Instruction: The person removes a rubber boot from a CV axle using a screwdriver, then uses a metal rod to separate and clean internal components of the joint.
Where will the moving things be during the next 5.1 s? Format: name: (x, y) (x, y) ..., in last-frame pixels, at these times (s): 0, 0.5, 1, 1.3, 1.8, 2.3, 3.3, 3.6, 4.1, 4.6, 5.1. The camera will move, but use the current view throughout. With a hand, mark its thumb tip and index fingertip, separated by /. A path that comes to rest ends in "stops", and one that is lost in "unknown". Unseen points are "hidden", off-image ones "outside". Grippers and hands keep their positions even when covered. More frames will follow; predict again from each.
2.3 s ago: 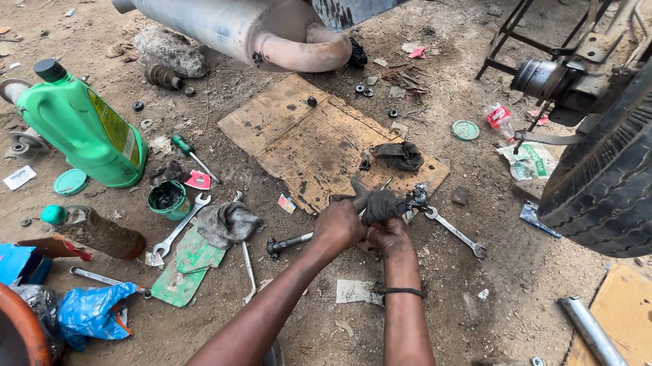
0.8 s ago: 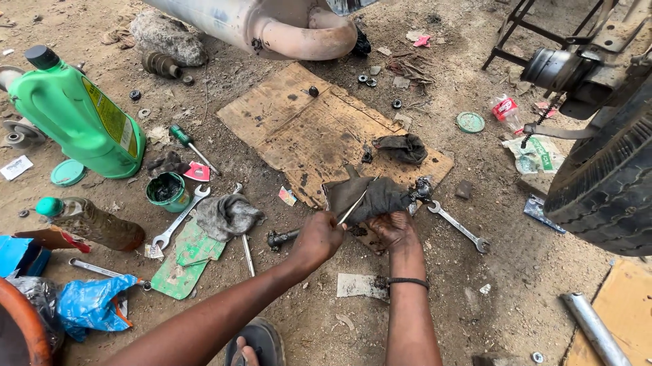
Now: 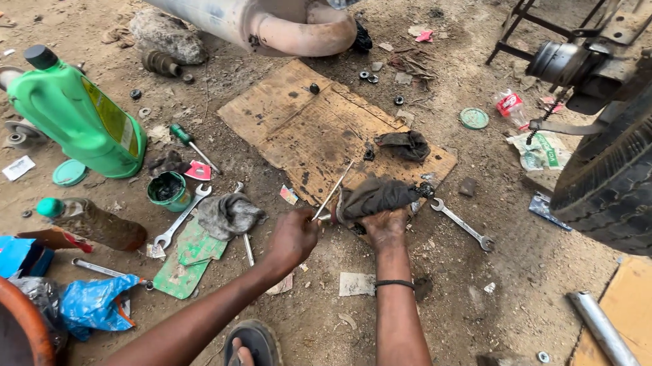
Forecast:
dark rag with red stripe: (375, 197) (358, 187) (354, 189) (369, 193) (359, 183) (366, 187) (370, 188) (371, 185) (372, 191) (374, 191) (385, 184)
long green-handled screwdriver: (311, 222) (324, 224) (310, 222) (331, 253) (326, 215) (312, 243) (320, 205) (326, 208) (292, 236) (312, 223) (352, 205)
left hand: (314, 227)/(321, 228) (328, 230)/(329, 229) (333, 226)/(334, 232) (330, 241)/(340, 266) (340, 208)/(340, 216) (315, 240)/(322, 243) (318, 213)/(320, 214) (333, 208)/(331, 212) (299, 233)/(296, 245) (325, 214)/(330, 221) (350, 215)/(355, 215)
right hand: (397, 189)/(383, 187) (344, 201)/(349, 191) (344, 202)/(349, 193) (360, 195)/(366, 186) (348, 198)/(356, 186) (356, 188)/(362, 179) (355, 190)/(362, 178) (356, 189)/(361, 183) (363, 187)/(365, 182) (374, 188)/(376, 180) (364, 188)/(366, 184)

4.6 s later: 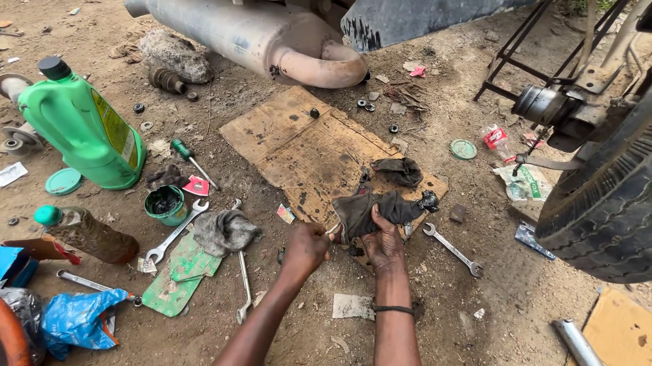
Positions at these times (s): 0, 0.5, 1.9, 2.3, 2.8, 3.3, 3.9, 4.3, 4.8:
metal CV axle shaft: (356, 228) (356, 228) (357, 233) (353, 232) (361, 245) (353, 232) (347, 224) (333, 204) (352, 168)
dark rag with red stripe: (373, 212) (385, 207) (387, 213) (378, 207) (387, 230) (374, 217) (367, 207) (347, 179) (341, 133)
long green-handled screwdriver: (316, 242) (357, 226) (361, 218) (352, 188) (360, 154) (204, 210) (183, 242) stops
left hand: (325, 233)/(330, 241) (351, 236)/(355, 236) (352, 221)/(343, 231) (370, 175)/(361, 178) (382, 121)/(370, 128) (228, 211)/(225, 210) (212, 225)/(207, 214) (321, 195)/(319, 169) (301, 113)/(306, 112)
right hand: (373, 210)/(375, 202) (364, 210)/(365, 206) (366, 215)/(370, 213) (352, 209)/(359, 203) (379, 221)/(381, 216) (373, 200)/(369, 201) (374, 196)/(370, 191) (353, 176)/(345, 170) (353, 130)/(359, 124)

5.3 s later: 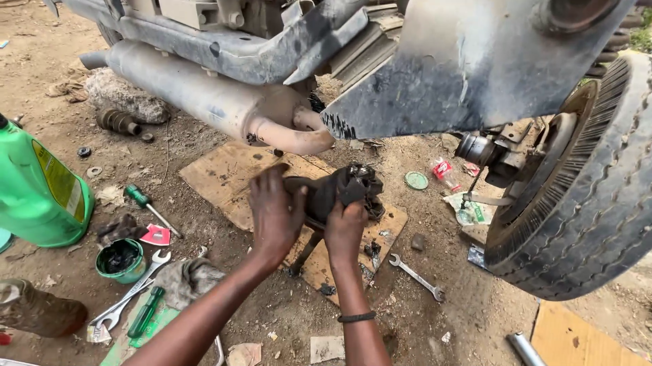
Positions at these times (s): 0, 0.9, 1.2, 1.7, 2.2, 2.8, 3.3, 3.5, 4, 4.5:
metal CV axle shaft: (327, 224) (320, 222) (327, 222) (316, 219) (323, 215) (351, 210) (355, 213) (353, 213) (348, 217) (331, 205)
dark rag with red stripe: (324, 193) (341, 161) (355, 155) (341, 194) (343, 182) (371, 185) (360, 188) (348, 193) (344, 194) (330, 177)
silver open-ended wrench: (416, 277) (416, 277) (416, 277) (416, 277) (416, 277) (416, 277) (416, 277) (416, 277) (427, 280) (529, 314)
left hand: (300, 186)/(288, 173) (313, 154)/(318, 147) (339, 157)/(340, 147) (345, 153)/(336, 162) (342, 148)/(342, 147) (362, 163)/(361, 142) (373, 156)/(365, 157) (363, 159)/(356, 143) (365, 154)/(352, 156) (339, 128)/(324, 121)
right hand: (338, 197)/(336, 193) (340, 169)/(345, 151) (354, 157)/(355, 152) (349, 163)/(349, 173) (347, 170)/(352, 149) (365, 160)/(372, 149) (389, 254)/(395, 258) (364, 299)/(368, 299) (436, 292)/(436, 283) (361, 295)/(364, 307)

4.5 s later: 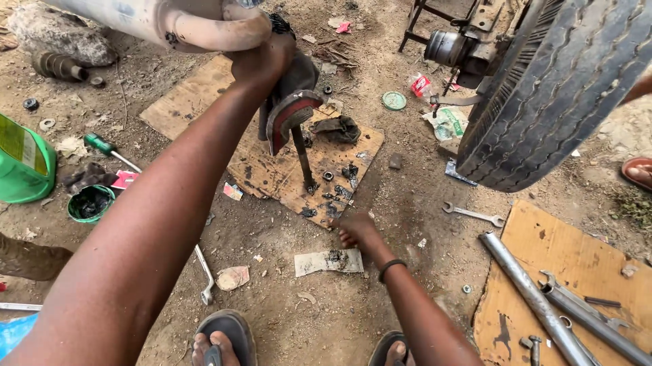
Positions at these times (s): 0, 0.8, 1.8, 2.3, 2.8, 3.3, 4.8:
metal CV axle shaft: (295, 130) (346, 127) (348, 127) (343, 129) (337, 129) (338, 124) (335, 132)
dark rag with red stripe: (290, 100) (356, 104) (363, 110) (350, 105) (347, 114) (343, 124) (345, 122)
grease-stained cardboard sheet: (270, 142) (353, 171) (346, 163) stops
left hand: (291, 39)/(276, 34) (379, 60)/(364, 59) (365, 50)/(369, 65) (338, 87)/(341, 80) (358, 58)/(356, 54) (345, 42)/(322, 22) (357, 61)/(348, 45)
right hand: (336, 218)/(340, 229) (457, 219)/(479, 222) (375, 55)/(379, 53) (343, 92)/(354, 53) (356, 92)/(364, 62) (364, 67)/(367, 65) (357, 62)/(354, 33)

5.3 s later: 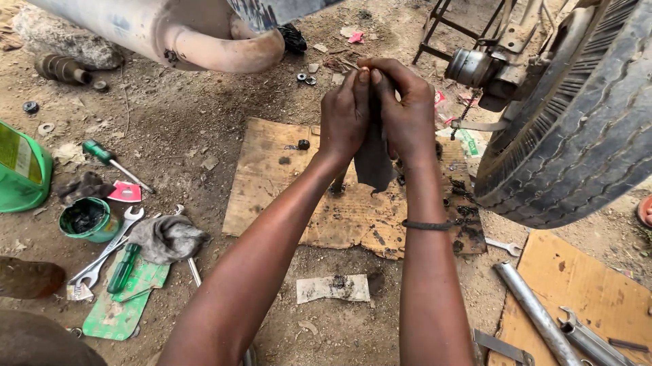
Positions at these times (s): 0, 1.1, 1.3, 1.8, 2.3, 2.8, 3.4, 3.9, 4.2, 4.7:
metal CV axle shaft: (346, 163) (397, 150) (400, 159) (389, 154) (369, 153) (373, 157) (378, 149) (361, 147) (358, 145) (360, 142)
dark rag with red stripe: (374, 153) (412, 147) (405, 154) (396, 147) (378, 146) (378, 141) (377, 137) (375, 130) (371, 123) (365, 122)
left hand: (367, 72)/(371, 81) (413, 119)/(411, 101) (414, 131)/(407, 112) (397, 121)/(397, 88) (393, 134)/(402, 80) (388, 142)/(383, 99) (380, 114)/(372, 96) (379, 89)/(387, 86) (388, 89)/(392, 90) (376, 127)/(363, 90)
right hand: (375, 76)/(364, 65) (422, 79)/(411, 86) (424, 97)/(420, 93) (416, 94)/(408, 92) (407, 92)/(410, 90) (397, 94)/(391, 99) (424, 106)/(421, 93) (387, 118)/(394, 100) (400, 105)/(393, 121) (380, 106)/(370, 101)

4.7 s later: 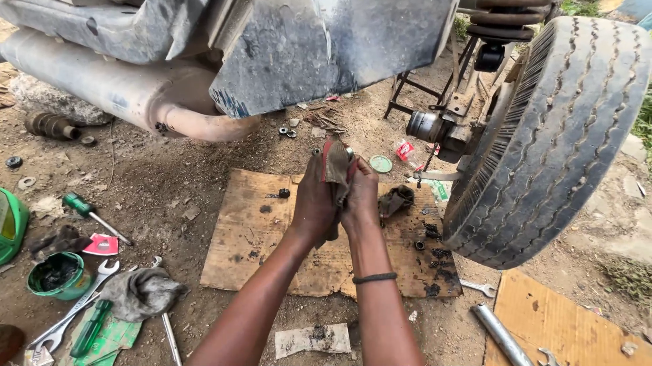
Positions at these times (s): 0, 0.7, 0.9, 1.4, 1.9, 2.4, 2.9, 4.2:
metal CV axle shaft: (331, 195) (331, 192) (335, 193) (353, 182) (354, 169) (349, 173) (363, 153) (351, 166)
dark rag with red stripe: (335, 178) (340, 192) (339, 196) (352, 215) (367, 188) (348, 211) (371, 179) (348, 204)
left hand: (344, 182)/(331, 151) (335, 157)/(331, 142) (323, 152)/(338, 162) (343, 169)/(359, 179) (357, 164)/(350, 159) (348, 193)/(343, 192) (378, 157)/(366, 146) (348, 188)/(339, 175)
right hand: (348, 163)/(339, 159) (354, 147)/(351, 152) (348, 136)/(342, 149) (327, 125)/(339, 149) (324, 130)/(324, 135) (331, 122)/(327, 134) (336, 100)/(328, 117) (349, 121)/(347, 113)

